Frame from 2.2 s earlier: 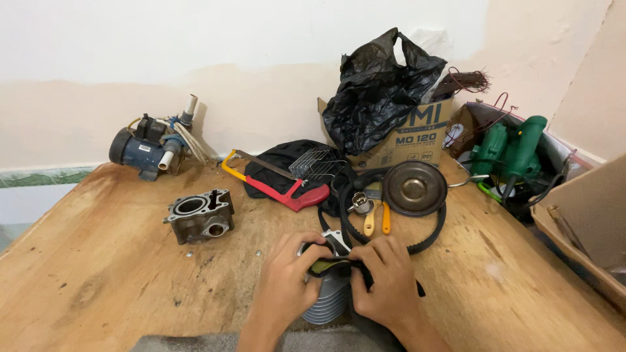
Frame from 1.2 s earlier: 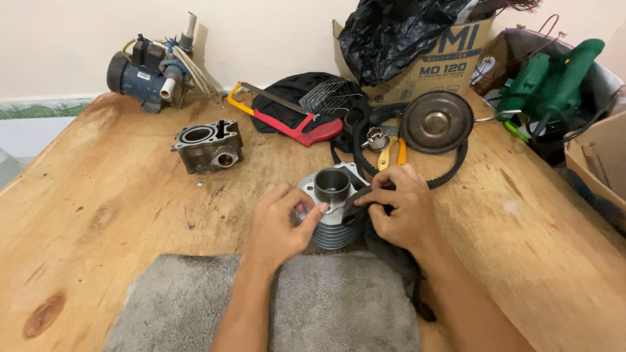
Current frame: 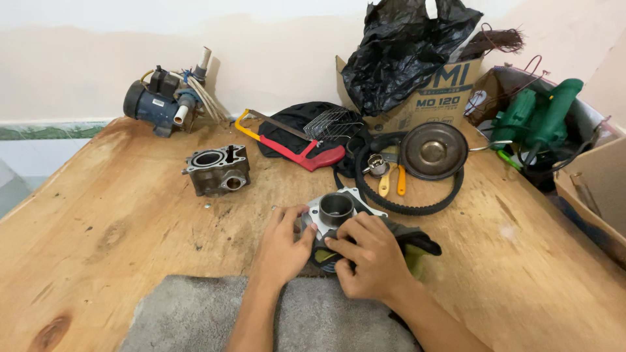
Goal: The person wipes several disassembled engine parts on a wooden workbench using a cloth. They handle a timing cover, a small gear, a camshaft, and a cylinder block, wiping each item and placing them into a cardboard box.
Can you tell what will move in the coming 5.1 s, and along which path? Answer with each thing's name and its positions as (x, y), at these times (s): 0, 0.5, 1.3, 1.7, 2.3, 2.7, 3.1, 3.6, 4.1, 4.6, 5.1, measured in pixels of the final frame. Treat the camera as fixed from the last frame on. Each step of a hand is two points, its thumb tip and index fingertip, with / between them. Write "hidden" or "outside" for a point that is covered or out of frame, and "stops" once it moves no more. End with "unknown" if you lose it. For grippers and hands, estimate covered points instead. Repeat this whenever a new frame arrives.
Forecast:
dark grey and olive cloth: (397, 246) (409, 247) (410, 248) (411, 250) (407, 248) (403, 251) (410, 249) (388, 244) (388, 250) (389, 255) (388, 260)
left hand: (313, 226)/(305, 209) (312, 226)/(304, 205) (320, 241)/(313, 240) (316, 234)/(312, 230) (315, 229)/(310, 225) (308, 223)/(301, 218) (306, 224)/(306, 215) (318, 230)/(310, 215) (345, 243)/(319, 198) (352, 253)/(312, 198) (354, 262)/(301, 197)
right hand: (346, 259)/(332, 244) (363, 241)/(356, 234) (363, 235)/(353, 233) (352, 252)/(344, 238) (352, 249)/(342, 239) (317, 261)/(318, 225) (333, 241)/(336, 233) (358, 217)/(363, 216) (362, 227)/(366, 216) (377, 218)/(381, 212) (371, 212)/(375, 208)

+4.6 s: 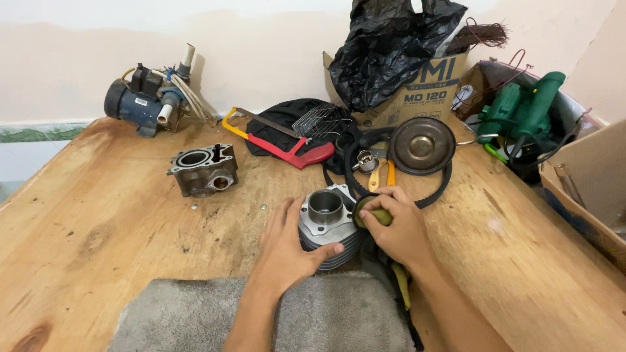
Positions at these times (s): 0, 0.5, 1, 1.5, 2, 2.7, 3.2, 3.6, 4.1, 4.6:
silver finned cylinder block: (328, 226) (327, 226) (330, 229) (328, 228) (333, 220) stops
dark grey and olive cloth: (378, 249) (377, 254) (386, 264) (389, 271) (390, 266) (386, 258) (383, 253) (389, 245) (380, 257) (385, 249)
left hand: (341, 248)/(299, 194) (342, 257)/(289, 193) (334, 263)/(294, 195) (319, 255)/(296, 196) (314, 238)/(290, 201) (364, 245)/(311, 190) (365, 249)/(309, 187) (371, 245)/(310, 189) (363, 244)/(308, 187) (341, 249)/(303, 180)
right hand: (365, 213)/(369, 206) (359, 207)/(363, 202) (364, 217)/(370, 220) (359, 222)/(373, 223) (367, 204)/(372, 221) (367, 196)/(370, 192) (367, 207)/(361, 214) (406, 182)/(402, 205) (372, 200)/(370, 209) (401, 187)/(395, 196)

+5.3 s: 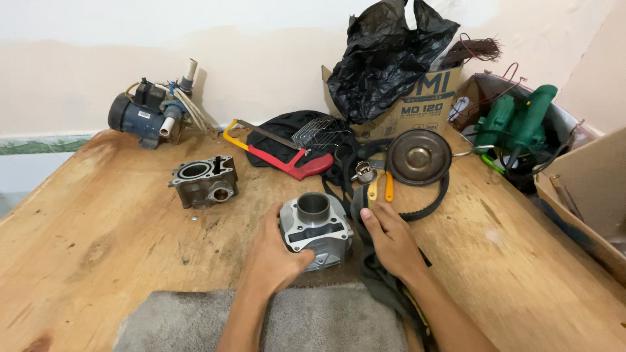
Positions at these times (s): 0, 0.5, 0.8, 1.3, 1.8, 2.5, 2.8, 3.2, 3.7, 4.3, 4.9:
dark grey and olive cloth: (379, 274) (378, 274) (380, 275) (383, 260) (383, 257) (371, 266) (369, 266) (370, 267) (375, 273) (377, 274) (375, 278)
left hand: (308, 252)/(274, 201) (309, 252)/(292, 203) (297, 249)/(279, 206) (293, 238)/(281, 215) (296, 235)/(280, 211) (338, 262)/(280, 206) (336, 267)/(281, 206) (316, 224)/(275, 203) (312, 222)/(276, 207) (298, 222)/(285, 233) (343, 282)/(307, 204)
right hand: (367, 211)/(366, 211) (364, 221)/(361, 217) (355, 229)/(351, 225) (336, 234)/(338, 222) (339, 227)/(342, 218) (348, 230)/(347, 230) (353, 227)/(352, 212) (355, 227)/(362, 206) (367, 230)/(373, 206) (367, 211)/(366, 218) (360, 233)/(360, 208)

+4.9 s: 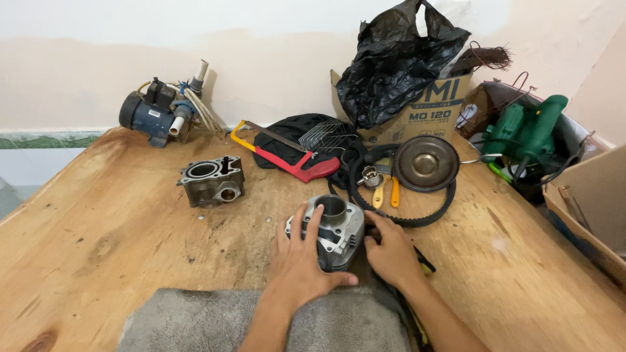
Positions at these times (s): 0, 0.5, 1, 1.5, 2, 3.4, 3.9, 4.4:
silver finned cylinder block: (329, 233) (329, 231) (330, 233) (331, 225) (336, 233) (316, 227) (314, 227) (308, 226)
dark grey and olive cloth: (382, 284) (381, 282) (384, 284) (387, 286) (391, 289) (384, 275) (361, 258) (338, 227)
left hand: (350, 286)/(316, 207) (347, 273)/(308, 201) (348, 275)/(311, 199) (343, 256)/(287, 191) (335, 266)/(298, 196) (294, 207)/(289, 211) (293, 207)/(280, 196) (293, 207)/(281, 195)
right hand: (369, 238)/(369, 212) (363, 247)/(367, 208) (372, 247)/(364, 214) (358, 251)/(364, 204) (352, 259)/(361, 206) (359, 243)/(379, 214) (349, 224)/(356, 192) (331, 244)/(321, 222)

